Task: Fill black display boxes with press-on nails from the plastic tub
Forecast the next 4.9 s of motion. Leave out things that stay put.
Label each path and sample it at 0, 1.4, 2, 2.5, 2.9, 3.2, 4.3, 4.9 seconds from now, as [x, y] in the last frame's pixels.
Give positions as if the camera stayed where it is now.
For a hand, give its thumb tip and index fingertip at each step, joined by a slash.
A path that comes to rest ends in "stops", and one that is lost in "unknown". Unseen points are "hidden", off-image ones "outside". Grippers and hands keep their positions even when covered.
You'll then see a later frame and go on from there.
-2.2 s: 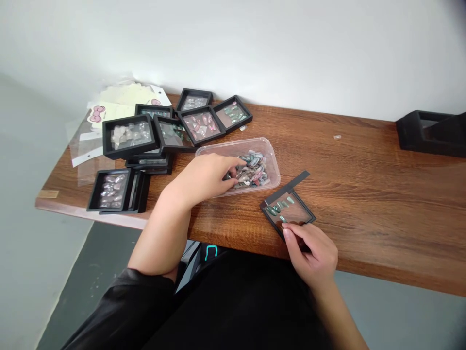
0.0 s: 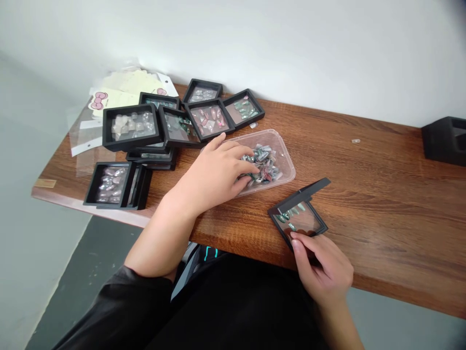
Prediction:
clear plastic tub of nails: [254, 163] [243, 161] stops
dark green jeweled press-on nail: hidden hidden [327, 273] [324, 259] [309, 223] [301, 227] [292, 216] [290, 217]
left hand: [248, 178]/[257, 175] [258, 161]/[264, 158] [306, 279]/[313, 277] [308, 268]/[318, 267] [305, 273]/[300, 269] [301, 273]/[302, 267] [300, 275]/[296, 269] [299, 278]/[300, 267]
right hand: [296, 244]/[293, 239] [296, 242]/[293, 238] [314, 284]/[320, 253] [319, 259]/[323, 252] [317, 231]/[313, 227] [315, 239]/[303, 231] [297, 225]/[296, 224] [292, 228]/[291, 214]

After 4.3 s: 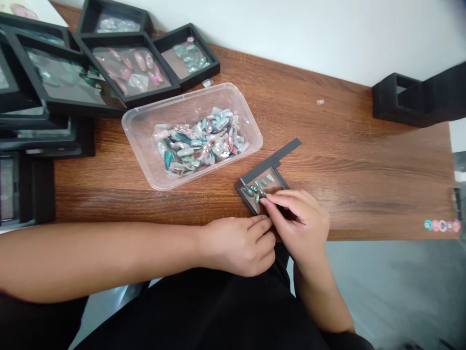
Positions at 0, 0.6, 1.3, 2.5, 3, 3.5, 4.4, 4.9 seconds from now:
open black display box: [264, 188] [262, 189] [263, 188] [264, 189] [264, 189] [262, 190] [261, 192] [259, 198]
dark green jeweled press-on nail: [261, 193] [259, 194] [260, 193] [263, 199] [266, 197] [263, 203] stops
left hand: [272, 250]/[269, 245] [272, 254]/[272, 241] [272, 253]/[267, 242] [273, 253]/[267, 244] [272, 254]/[267, 245] [272, 252]/[267, 244] [275, 253]/[266, 247] [282, 290]/[280, 270]
right hand: [267, 201]/[265, 200] [261, 205]/[260, 191] [262, 208]/[256, 205] [264, 207]/[258, 200] [272, 200]/[268, 192] [266, 207]/[264, 201] [288, 207]/[283, 197] [228, 152]/[203, 148]

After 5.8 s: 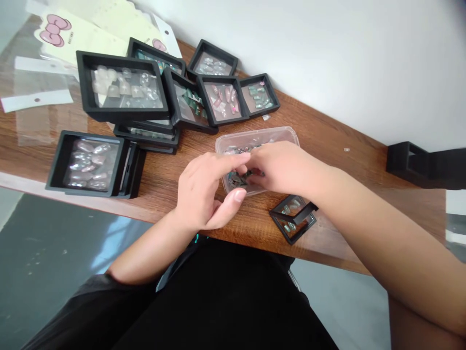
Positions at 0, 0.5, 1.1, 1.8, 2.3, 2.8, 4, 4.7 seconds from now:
left hand: [245, 194]/[252, 158] [232, 219]/[255, 165] [252, 187]/[256, 180] [258, 191]/[250, 189] [258, 192]/[252, 189] [258, 192]/[251, 190] [255, 189]/[258, 183] [249, 186]/[258, 181]
right hand: [250, 177]/[245, 174] [268, 170]/[262, 169] [281, 165]/[274, 167] [293, 159]/[278, 160] [274, 162]/[269, 168] [272, 161]/[265, 163] [281, 168]/[270, 171] [267, 176]/[263, 180]

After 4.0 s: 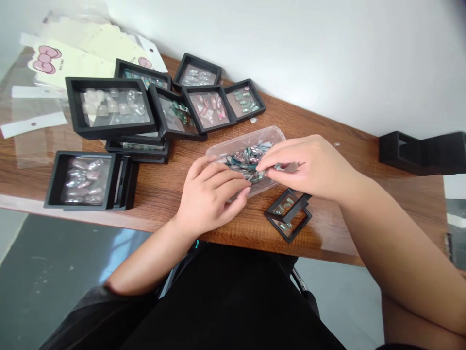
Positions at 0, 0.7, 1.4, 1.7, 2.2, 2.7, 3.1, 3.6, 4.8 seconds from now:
green press-on nail: hidden [246, 184] [239, 214] [247, 235] [302, 275] [326, 273] [301, 256] [342, 235] [297, 211]
left hand: [246, 191]/[248, 186] [240, 189]/[246, 184] [239, 205]/[232, 202] [248, 234]/[239, 229] unknown
right hand: [267, 169]/[258, 173] [256, 178]/[253, 182] [256, 225]/[246, 210] [261, 239]/[252, 227] [302, 296]/[292, 265] [334, 287]/[319, 271] [330, 278]/[320, 263] [337, 241]/[345, 241] [301, 215]/[298, 214]

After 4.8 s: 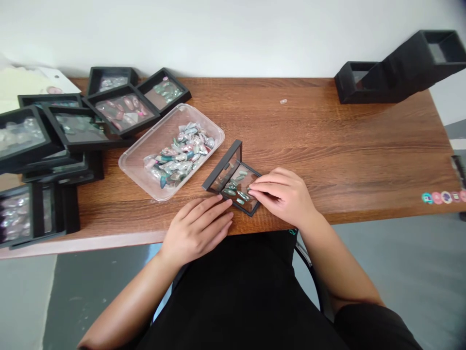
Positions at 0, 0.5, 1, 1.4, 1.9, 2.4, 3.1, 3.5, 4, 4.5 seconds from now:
right hand: [253, 192]/[250, 191] [256, 188]/[251, 186] [248, 188]/[243, 179] [248, 188]/[244, 179] [253, 186]/[250, 185] [247, 190]/[246, 188] [250, 188]/[248, 187] stops

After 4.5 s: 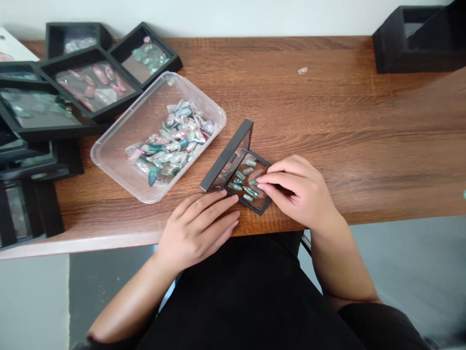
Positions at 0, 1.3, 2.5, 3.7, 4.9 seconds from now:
green press-on nail: [253, 183] [279, 191] [280, 207] hidden [280, 237]
left hand: [228, 225]/[239, 216] [233, 235]/[247, 229] unknown
right hand: [263, 185]/[259, 185] [284, 194]/[285, 197] [276, 204]/[277, 204] [264, 188]/[262, 186] [262, 190]/[257, 189]

